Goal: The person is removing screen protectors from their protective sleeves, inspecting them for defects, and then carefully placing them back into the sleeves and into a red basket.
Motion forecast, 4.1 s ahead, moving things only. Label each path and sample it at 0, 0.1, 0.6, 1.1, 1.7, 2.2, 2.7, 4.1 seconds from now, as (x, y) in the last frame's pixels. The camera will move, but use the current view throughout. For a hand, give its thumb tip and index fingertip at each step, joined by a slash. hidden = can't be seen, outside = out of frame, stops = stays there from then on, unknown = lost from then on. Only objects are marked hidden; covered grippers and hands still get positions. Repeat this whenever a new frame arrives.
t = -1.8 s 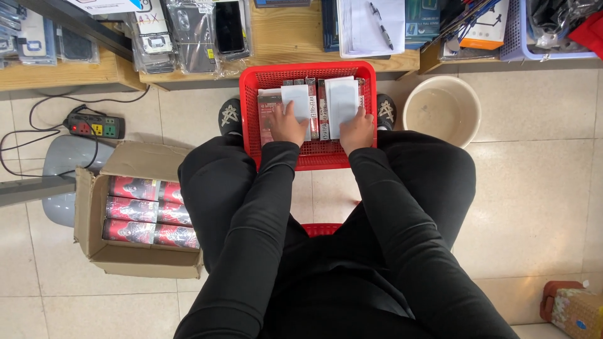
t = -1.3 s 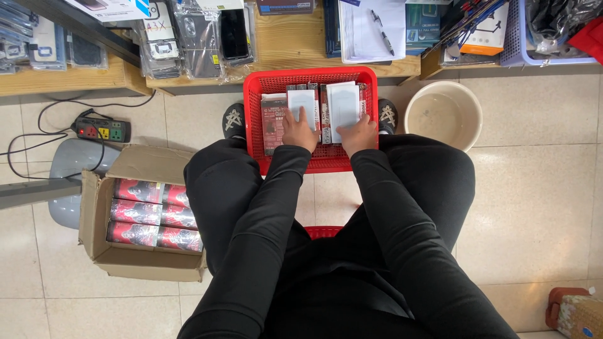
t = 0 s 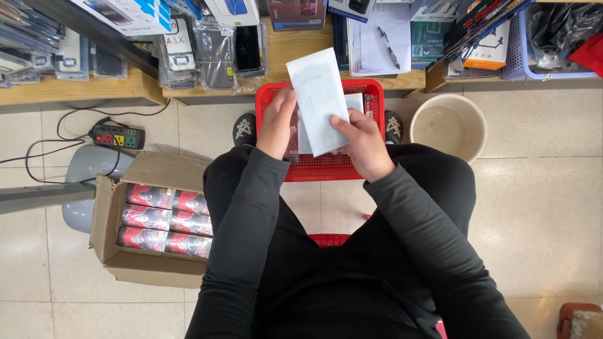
white protective sleeve: (318, 102) (313, 108) (319, 124) (317, 121) (310, 121) (359, 163) (361, 168) (368, 176)
black screen protector with eagle print: hidden hidden hidden (314, 88) (306, 77) (367, 120) (373, 116) (427, 92)
left hand: (296, 88)/(300, 78) (292, 90)/(301, 82) (283, 92)/(346, 104) (292, 93)/(339, 107) (280, 99)/(336, 98) (356, 151)/(379, 139) (362, 160)/(383, 144) (358, 201)/(379, 171)
right hand: (334, 116)/(327, 120) (328, 123)/(323, 127) (312, 149)/(315, 157) (318, 155)/(313, 150) (315, 150)/(310, 145) (401, 95)/(350, 79) (414, 99)/(359, 86) (497, 52)/(455, 43)

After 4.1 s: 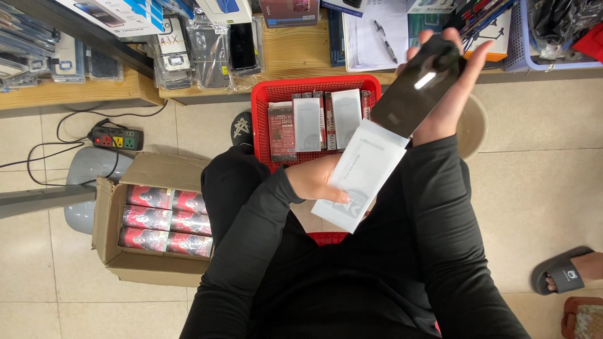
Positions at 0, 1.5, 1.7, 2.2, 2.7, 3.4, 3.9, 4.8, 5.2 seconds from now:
white protective sleeve: (361, 175) (325, 156) (327, 153) (326, 150) (318, 144) (278, 125) (298, 134) (277, 120) (308, 137)
black screen protector with eagle print: (418, 88) (340, 150) (338, 148) (332, 144) (322, 138) (285, 119) (304, 128) (281, 114) (315, 132)
left hand: (351, 200)/(372, 170) (323, 118)/(364, 130) (321, 116)/(360, 127) (316, 118)/(350, 124) (299, 115)/(341, 111) (249, 95)/(306, 87) (279, 109)/(319, 99) (249, 93)/(296, 82) (280, 110)/(310, 99)
right hand: (488, 44)/(446, 36) (361, 96)/(340, 94) (360, 97)/(343, 88) (352, 96)/(338, 93) (355, 121)/(345, 79) (298, 201)/(276, 167) (310, 176)/(288, 142) (288, 201)/(266, 170) (315, 157)/(299, 118)

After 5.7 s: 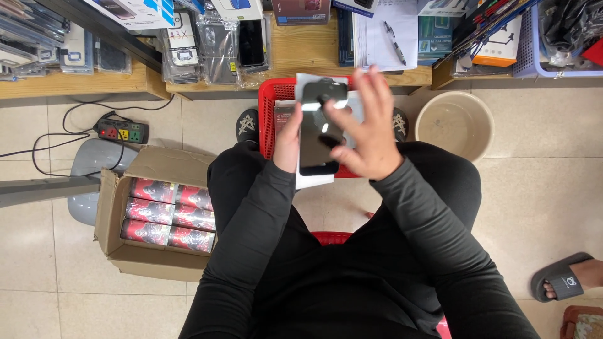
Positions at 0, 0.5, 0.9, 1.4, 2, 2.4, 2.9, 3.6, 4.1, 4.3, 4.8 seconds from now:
white protective sleeve: (317, 132) (314, 134) (329, 144) (317, 133) (293, 113) (313, 126) (281, 108) (280, 110) (270, 111) (272, 109) (284, 116)
black screen protector with eagle print: (322, 127) (320, 128) (339, 139) (323, 127) (299, 106) (318, 120) (285, 101) (282, 99) (272, 100) (274, 100) (295, 106)
left hand: (292, 111)/(320, 98) (284, 107)/(317, 101) (324, 114)/(348, 101) (299, 103)/(340, 96) (268, 83)/(310, 78) (292, 96)/(326, 93) (254, 79)/(290, 68) (236, 78)/(284, 60) (231, 89)/(245, 58) (234, 88)/(245, 56) (269, 88)/(271, 59)
right hand: (331, 156)/(323, 105) (312, 168)/(294, 131) (343, 141)/(335, 94) (354, 127)/(348, 77) (325, 149)/(314, 107) (347, 128)/(340, 75) (324, 160)/(309, 111) (308, 190)/(288, 149) (327, 167)/(317, 122) (322, 173)/(308, 129) (314, 195)/(292, 157)

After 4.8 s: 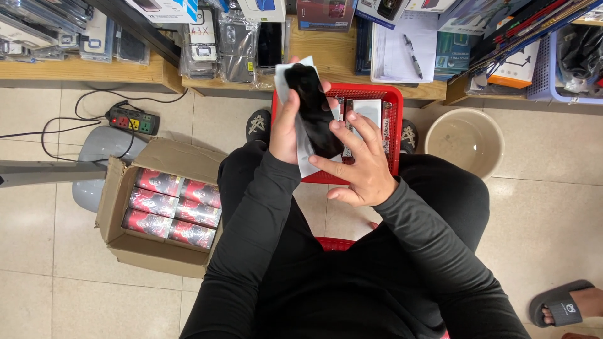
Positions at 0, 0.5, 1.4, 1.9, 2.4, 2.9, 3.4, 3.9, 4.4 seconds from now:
white protective sleeve: (303, 120) (337, 144) (341, 135) (327, 131) (338, 132) (340, 133) (339, 130) (340, 128) (333, 129)
black screen protector with eagle print: (315, 111) (354, 138) (366, 139) (395, 133) (391, 130) (389, 127) (387, 129) stops
left hand: (292, 91)/(295, 63) (359, 143)/(349, 86) (357, 130)/(347, 83) (340, 120)/(331, 83) (359, 127)/(347, 86) (356, 123)/(354, 99) (356, 123)/(353, 100) (353, 122)/(347, 98) (347, 123)/(340, 95)
right hand: (330, 201)/(310, 161) (368, 163)/(346, 121) (388, 115)/(375, 82) (435, 104)/(389, 75) (429, 103)/(388, 78) (425, 96)/(391, 76) (424, 100)/(390, 79) (424, 97)/(388, 74) (416, 108)/(393, 77)

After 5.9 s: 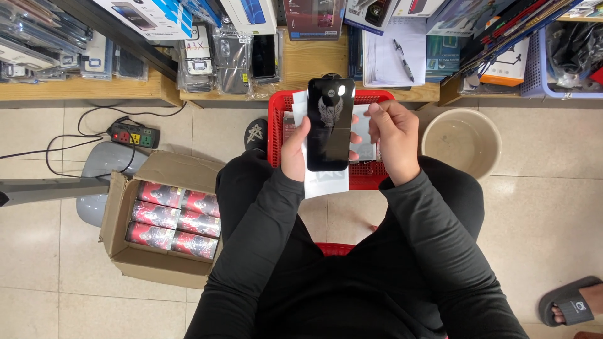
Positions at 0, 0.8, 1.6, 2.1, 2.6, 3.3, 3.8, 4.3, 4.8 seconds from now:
white protective sleeve: (322, 144) (340, 140) (343, 148) (342, 148) (340, 141) (340, 144) (344, 147) (333, 152) (336, 151)
black screen protector with eagle print: (330, 123) (396, 126) (375, 138) (393, 105) (390, 106) (390, 108) (363, 116) (334, 146) hidden
left hand: (306, 112)/(354, 111) (340, 127)/(343, 127) (341, 125)/(344, 130) (347, 131)/(326, 147) (346, 132)/(341, 135) (350, 136)/(348, 135) (349, 134)/(328, 148) (339, 122)/(337, 124) (345, 121)/(344, 116)
right hand: (374, 103)/(367, 116) (412, 100)/(410, 64) (384, 118)/(374, 80) (435, 80)/(423, 72) (431, 79)/(426, 73) (415, 83)/(424, 75) (370, 102)/(375, 82) (339, 136)/(338, 103) (342, 133)/(343, 112)

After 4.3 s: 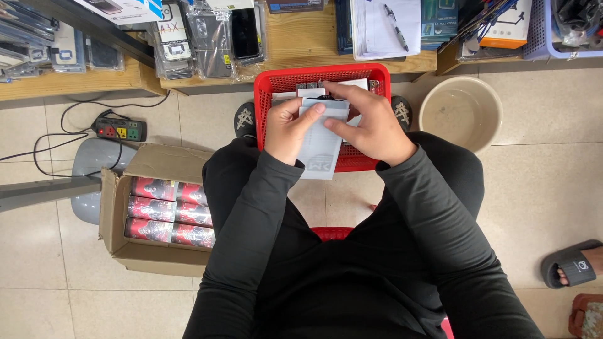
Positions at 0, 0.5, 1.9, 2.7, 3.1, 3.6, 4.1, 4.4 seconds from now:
white protective sleeve: (321, 138) (324, 137) (339, 102) (309, 91) (310, 117) stops
left hand: (326, 105)/(324, 107) (331, 104)/(329, 98) (330, 102)/(330, 99) (296, 93)/(300, 100) (300, 124)/(295, 117) (302, 125)/(296, 118) (326, 132)/(303, 114) (324, 111)/(298, 98)
right hand: (327, 121)/(323, 84) (330, 117)/(329, 94) (333, 86)/(329, 111) (415, 44)/(390, 63) (393, 54)/(380, 73) (366, 81)/(368, 100) (344, 127)/(369, 109) (349, 126)/(375, 109)

